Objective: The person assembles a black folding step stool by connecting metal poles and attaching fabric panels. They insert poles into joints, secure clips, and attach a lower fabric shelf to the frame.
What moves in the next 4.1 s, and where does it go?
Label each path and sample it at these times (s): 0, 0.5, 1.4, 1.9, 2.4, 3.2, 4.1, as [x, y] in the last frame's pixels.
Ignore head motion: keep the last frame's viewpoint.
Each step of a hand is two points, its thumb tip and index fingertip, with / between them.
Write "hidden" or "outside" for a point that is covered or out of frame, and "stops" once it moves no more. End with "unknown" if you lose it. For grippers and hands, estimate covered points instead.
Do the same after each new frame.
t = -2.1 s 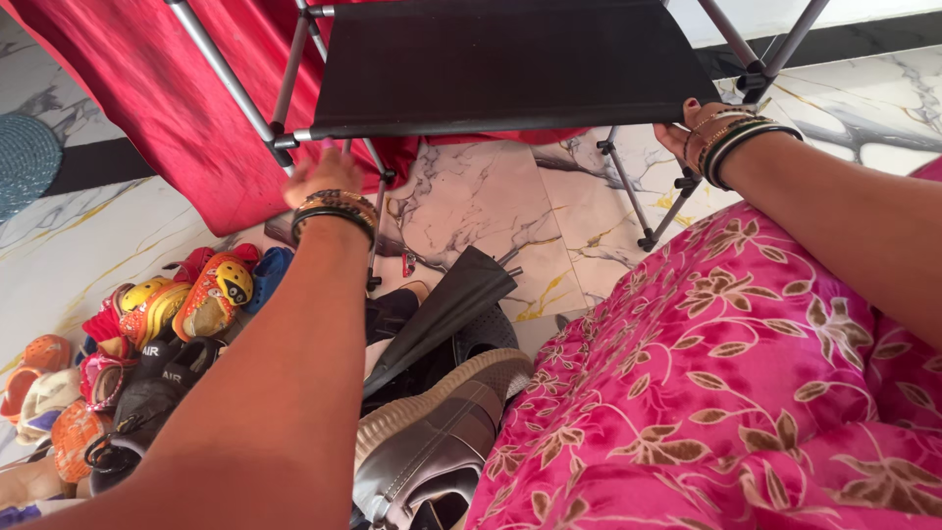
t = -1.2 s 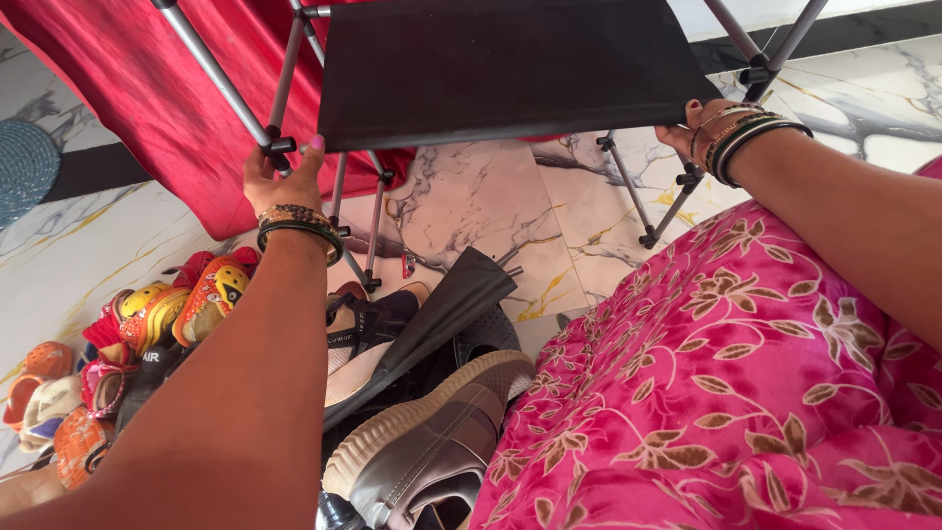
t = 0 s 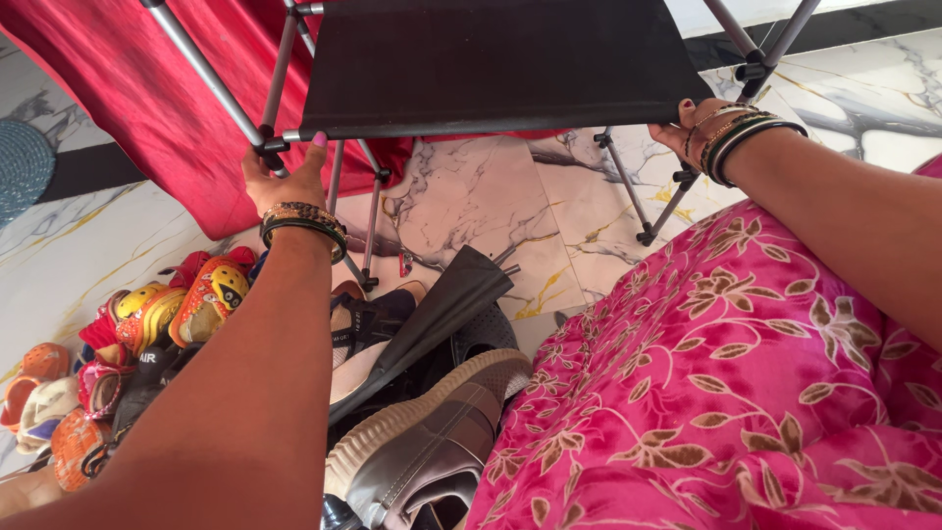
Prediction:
black fabric shelf with metal rods: [493, 62] [494, 64] [491, 67] [486, 65] [481, 61] [469, 44] [464, 42]
silver pole rack frame with black joints: [745, 91] [745, 90] [745, 90] [748, 87] [753, 84] [757, 65] [726, 80]
left hand: [323, 142]/[261, 143] [320, 143]/[259, 142] [318, 137]/[255, 145] [304, 131]/[255, 140] [282, 128]/[245, 146] [691, 36]/[692, 26] [730, 50]/[718, 27]
right hand: [684, 111]/[688, 110] [691, 113]/[689, 112] [683, 109]/[680, 115] [677, 107]/[669, 116] [673, 85]/[656, 96] [677, 70]/[662, 66] [744, 34]/[740, 50]

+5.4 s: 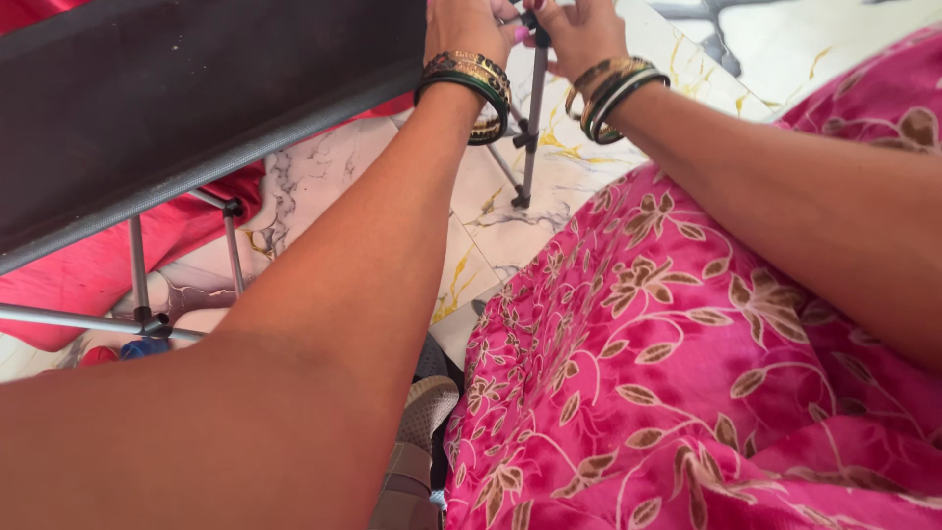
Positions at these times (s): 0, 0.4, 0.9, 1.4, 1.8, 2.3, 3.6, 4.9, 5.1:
black fabric shelf with metal rods: [199, 96] [219, 110] [238, 104] [225, 111] [238, 124] [308, 66] [202, 265] [295, 215] [291, 222]
silver pole rack frame with black joints: [540, 59] [538, 68] [540, 69] [529, 73] [541, 86] [628, 109] [392, 382] [512, 124] [510, 131]
left hand: [519, 33]/[506, 26] [431, 110]/[378, 58] outside [31, 303]/outside [69, 287]/outside [119, 176]/[23, 159] [409, 341]/[429, 329] [470, 47]/[474, 73] [466, 46]/[473, 73]
right hand: outside/[530, 7] [537, 15]/outside [542, 75]/[540, 25] [545, 87]/[550, 24] [556, 68]/[567, 32] [625, 96]/[651, 63] [496, 235]/[486, 212] [505, 77]/[496, 62] [502, 81]/[492, 65]

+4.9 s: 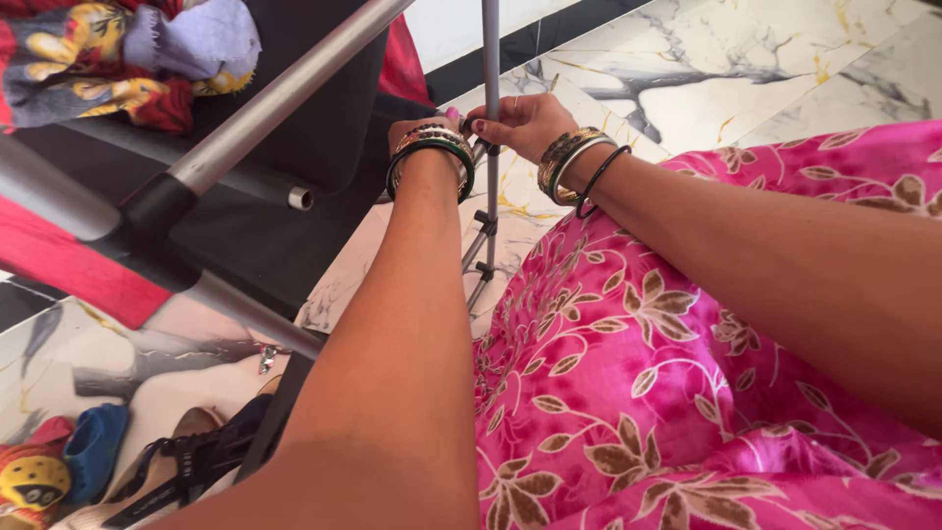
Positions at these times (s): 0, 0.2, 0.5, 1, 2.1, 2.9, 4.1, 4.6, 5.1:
black fabric shelf with metal rods: [287, 243] [283, 249] [284, 255] [287, 252] outside stops
silver pole rack frame with black joints: [490, 162] [489, 167] [485, 167] [489, 166] [375, 404] [363, 515] outside outside [375, 518]
black fabric shelf with metal rods: [221, 118] [221, 118] [221, 118] [221, 118] [221, 118] [132, 136] hidden [215, 128] [246, 88]
left hand: [449, 107]/[452, 129] [446, 106]/[451, 129] [442, 105]/[450, 129] [440, 105]/[454, 130] [302, 426]/[336, 437] [158, 234]/[197, 227] [164, 157]/[199, 168] [195, 250]/[193, 240] [188, 271]/[178, 254]
right hand: [480, 130]/[472, 119] [477, 134]/[469, 121] [478, 134]/[468, 119] [482, 138]/[471, 120] [410, 194]/[394, 210] [349, 346]/[332, 299] [185, 498]/[212, 373] [230, 410]/[264, 336] [258, 412]/[324, 324]

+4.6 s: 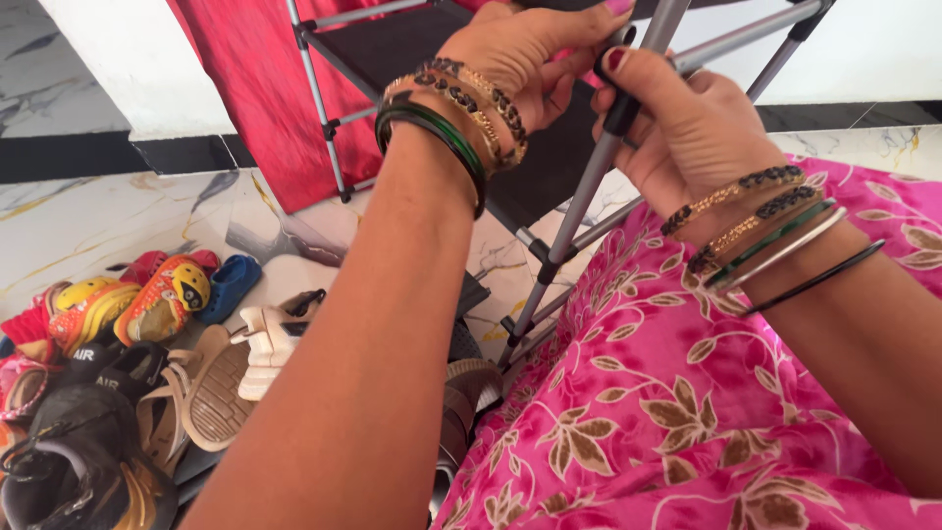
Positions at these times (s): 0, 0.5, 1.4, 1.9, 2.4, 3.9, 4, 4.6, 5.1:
silver pole rack frame with black joints: [559, 243] [562, 233] [563, 244] [562, 254] [580, 270] [570, 265] stops
black fabric shelf with metal rods: [552, 7] outside outside [585, 2] [551, 2] [551, 18] [551, 30] [550, 21] [554, 21]
left hand: [607, 12]/[587, 19] [607, 16]/[592, 15] [602, 14]/[592, 13] [603, 31]/[589, 30] [550, 35]/[541, 29] [582, 59]/[568, 49] [582, 67]/[570, 52] [580, 40]/[577, 35] [581, 30]/[575, 24]
right hand: [618, 62]/[609, 65] [605, 85]/[617, 88] [618, 88]/[615, 92] [635, 93]/[636, 94] [651, 53]/[642, 61] [648, 44]/[651, 41] [650, 42]/[655, 40] [631, 65]/[634, 61] [630, 71]/[634, 66]

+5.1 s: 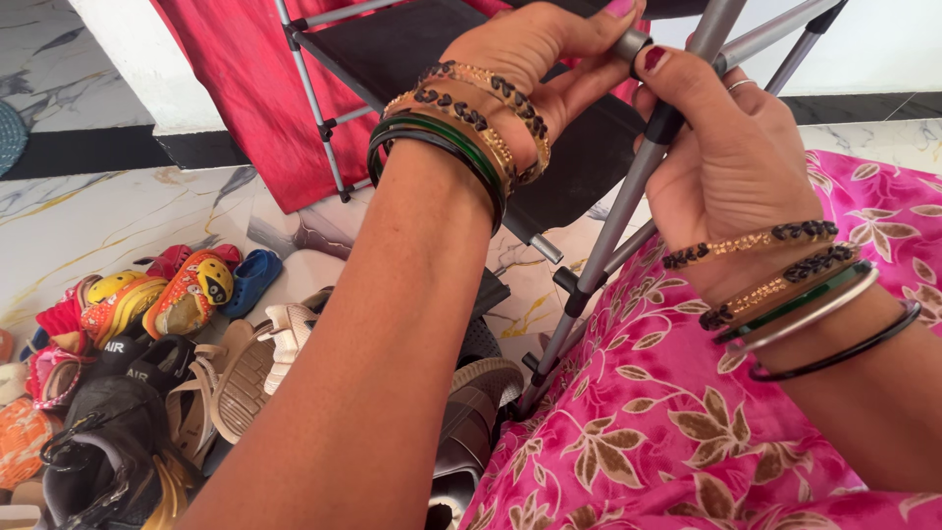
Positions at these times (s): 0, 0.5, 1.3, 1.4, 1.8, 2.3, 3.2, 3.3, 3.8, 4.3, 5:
black fabric shelf with metal rods: [397, 59] [397, 59] [397, 59] [397, 59] [397, 59] [397, 59] [498, 54] [491, 62] [466, 69] [466, 60] [464, 70]
silver pole rack frame with black joints: [593, 268] [589, 269] [581, 265] [577, 266] [571, 268] [635, 196] [666, 193] [666, 195] [668, 198] [642, 187] [641, 180]
left hand: [607, 18]/[601, 12] [618, 36]/[603, 25] outside outside outside/[475, 3] outside [636, 165]/[638, 164] [633, 165]/[633, 164] [620, 166]/[620, 164] [614, 149]/[619, 149] [615, 158]/[619, 158]
right hand: [663, 62]/[666, 56] [648, 57]/[662, 44] [709, 4]/[667, 41] outside/[658, 36] outside/[647, 29] outside/[716, 35] [661, 195]/[662, 173] [657, 197]/[657, 178] [662, 198]/[655, 174] [639, 179]/[638, 160] [637, 171]/[635, 157]

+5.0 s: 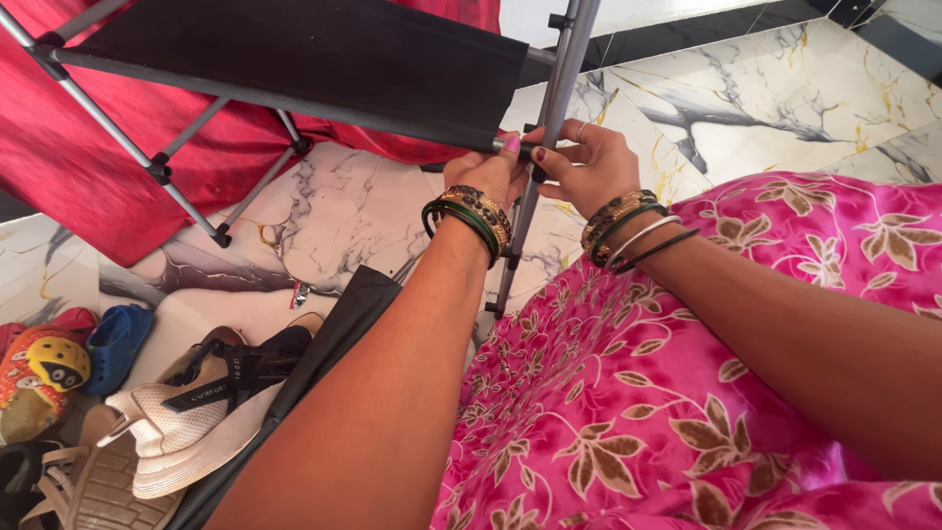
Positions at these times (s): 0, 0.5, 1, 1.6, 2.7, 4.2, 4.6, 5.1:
black fabric shelf with metal rods: [309, 62] [307, 58] [312, 59] [276, 86] [252, 101] [449, 118] [375, 104] [351, 107]
silver pole rack frame with black joints: [542, 162] [528, 165] [521, 179] [461, 244] [499, 209] [509, 211] [505, 210] [497, 207]
left hand: [511, 139]/[516, 138] [436, 116]/[434, 146] [435, 139]/[441, 146] [408, 71]/[414, 72] [545, 95]/[543, 104] [552, 94]/[557, 109] [538, 88]/[545, 101] [532, 94]/[542, 111]
right hand: [535, 155]/[530, 139] [520, 164]/[539, 143] [506, 184]/[527, 164] [553, 167]/[544, 148] [569, 96]/[566, 84] [564, 98]/[568, 92] [570, 107]/[568, 92] [576, 97]/[563, 90]

